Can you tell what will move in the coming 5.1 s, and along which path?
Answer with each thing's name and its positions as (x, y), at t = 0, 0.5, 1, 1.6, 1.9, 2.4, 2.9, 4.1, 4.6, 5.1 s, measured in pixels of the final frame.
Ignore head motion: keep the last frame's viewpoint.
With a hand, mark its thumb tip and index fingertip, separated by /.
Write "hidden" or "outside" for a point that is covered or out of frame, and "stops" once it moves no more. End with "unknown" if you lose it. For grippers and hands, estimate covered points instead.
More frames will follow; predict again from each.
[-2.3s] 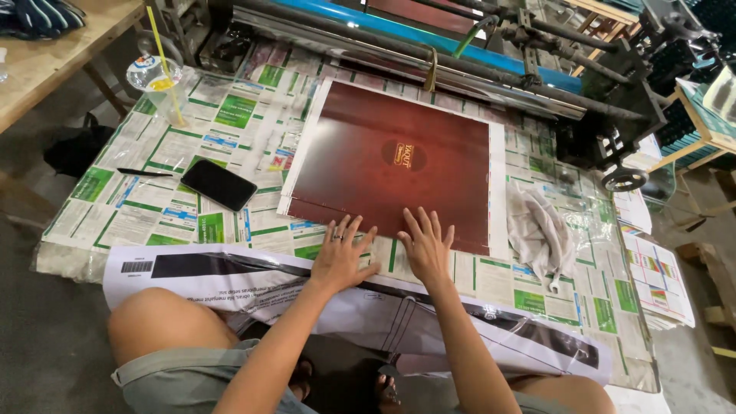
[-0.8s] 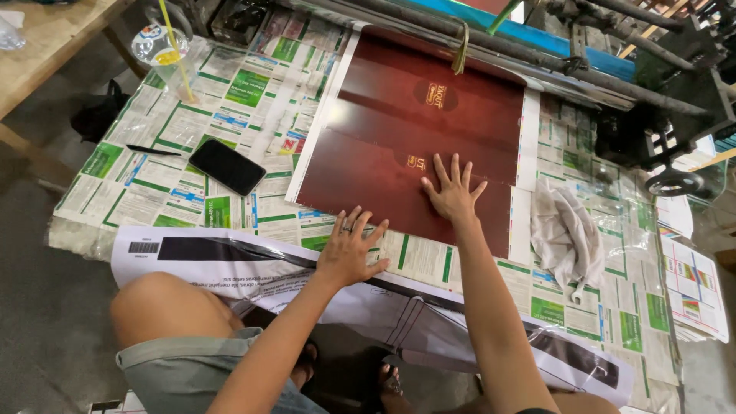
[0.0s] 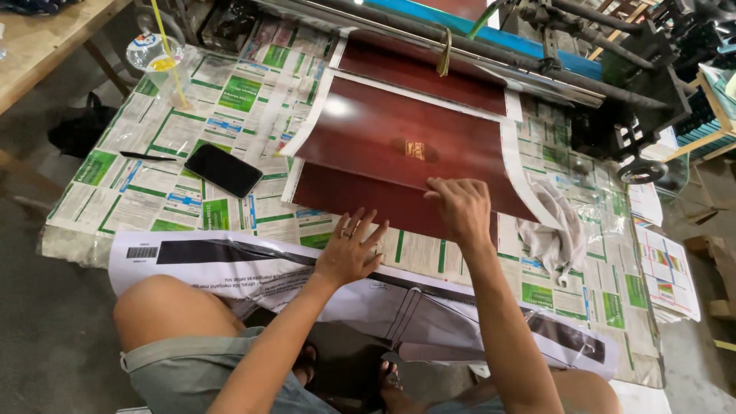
dark red printed sheet with gold logo: (414, 149) (411, 146) (416, 116) (420, 99) (424, 77) (424, 77) (424, 77) (424, 77) (424, 77) hidden
dark red printed sheet with gold logo: (385, 205) (385, 205) (385, 205) (385, 205) (385, 205) (411, 154) (413, 141) (426, 106) (426, 89) (445, 76)
dark red printed sheet with gold logo: hidden hidden hidden hidden hidden (387, 203) (387, 203) (387, 203) (387, 203) (411, 159)
right hand: (420, 204)/(424, 188) (401, 239)/(416, 211) (401, 205)/(419, 176) (405, 184)/(423, 157) (399, 195)/(419, 163) (411, 216)/(411, 197) (401, 239)/(416, 210) (401, 199)/(421, 172) (404, 177)/(424, 151) (400, 234)/(407, 199)

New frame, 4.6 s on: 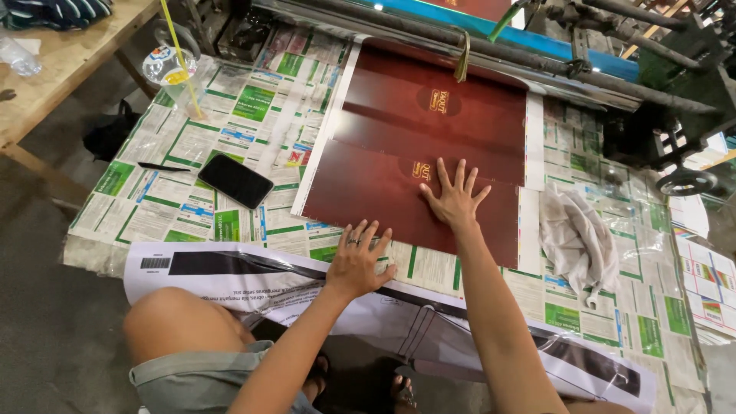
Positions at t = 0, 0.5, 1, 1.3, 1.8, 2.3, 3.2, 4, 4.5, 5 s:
dark red printed sheet with gold logo: (438, 102) (454, 94) (454, 94) (454, 94) (454, 94) (454, 94) (454, 94) hidden hidden hidden
dark red printed sheet with gold logo: (414, 187) (424, 171) (429, 155) (429, 155) (437, 121) (437, 121) (442, 88) stops
dark red printed sheet with gold logo: hidden hidden hidden hidden (407, 210) (407, 210) (425, 171) (435, 157) (438, 123) (438, 119)
right hand: (420, 188)/(441, 160) (415, 247)/(423, 212) (412, 241)/(425, 212) (412, 257)/(429, 227) (416, 211)/(436, 182) (415, 212)/(437, 181) (411, 247)/(422, 207) (417, 256)/(437, 226) (417, 212)/(440, 184) (418, 208)/(441, 180)

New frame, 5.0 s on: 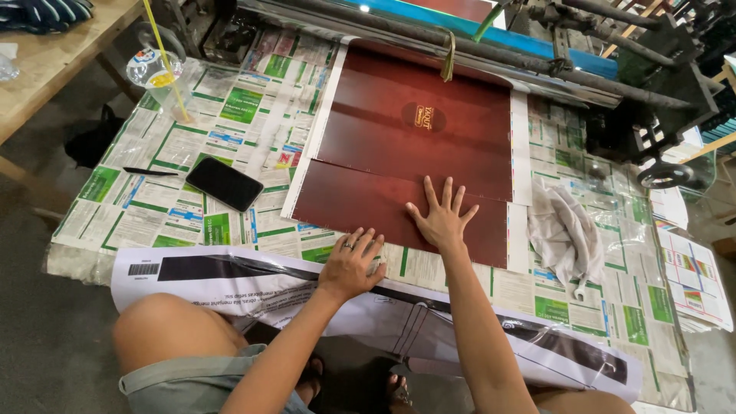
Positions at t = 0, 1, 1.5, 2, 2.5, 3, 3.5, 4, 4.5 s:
dark red printed sheet with gold logo: (423, 117) outside outside outside outside outside outside hidden hidden
dark red printed sheet with gold logo: (397, 208) (415, 176) (429, 174) (428, 156) (429, 142) (431, 116) (432, 91) outside outside
dark red printed sheet with gold logo: hidden hidden hidden (392, 216) (392, 216) (392, 216) (392, 216) (407, 180) (407, 183)
right hand: (407, 206)/(428, 178) (416, 238)/(419, 208) (422, 235)/(426, 209) (426, 218)/(433, 203) (407, 233)/(424, 202) (408, 204)/(427, 173) (407, 197)/(429, 167) (403, 248)/(415, 208) (430, 222)/(433, 212)

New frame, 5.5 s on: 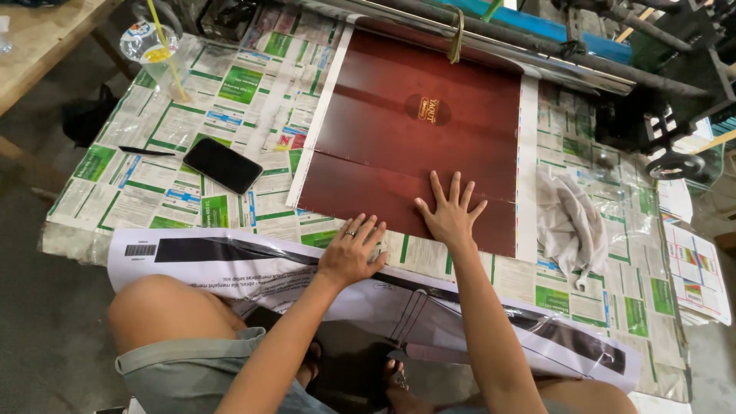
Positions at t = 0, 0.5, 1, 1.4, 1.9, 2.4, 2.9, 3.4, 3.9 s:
dark red printed sheet with gold logo: (428, 110) (432, 92) outside stops
dark red printed sheet with gold logo: (400, 201) (400, 201) (400, 201) (413, 164) (419, 163) (426, 137) (430, 114) (434, 105) (438, 78)
right hand: (416, 201)/(435, 172) (419, 184)/(439, 155) (401, 245)/(417, 190) (405, 243)/(412, 202) (415, 234)/(410, 209) (417, 228)/(427, 200) (415, 204)/(433, 177) (416, 191)/(434, 166) (416, 175)/(437, 150)

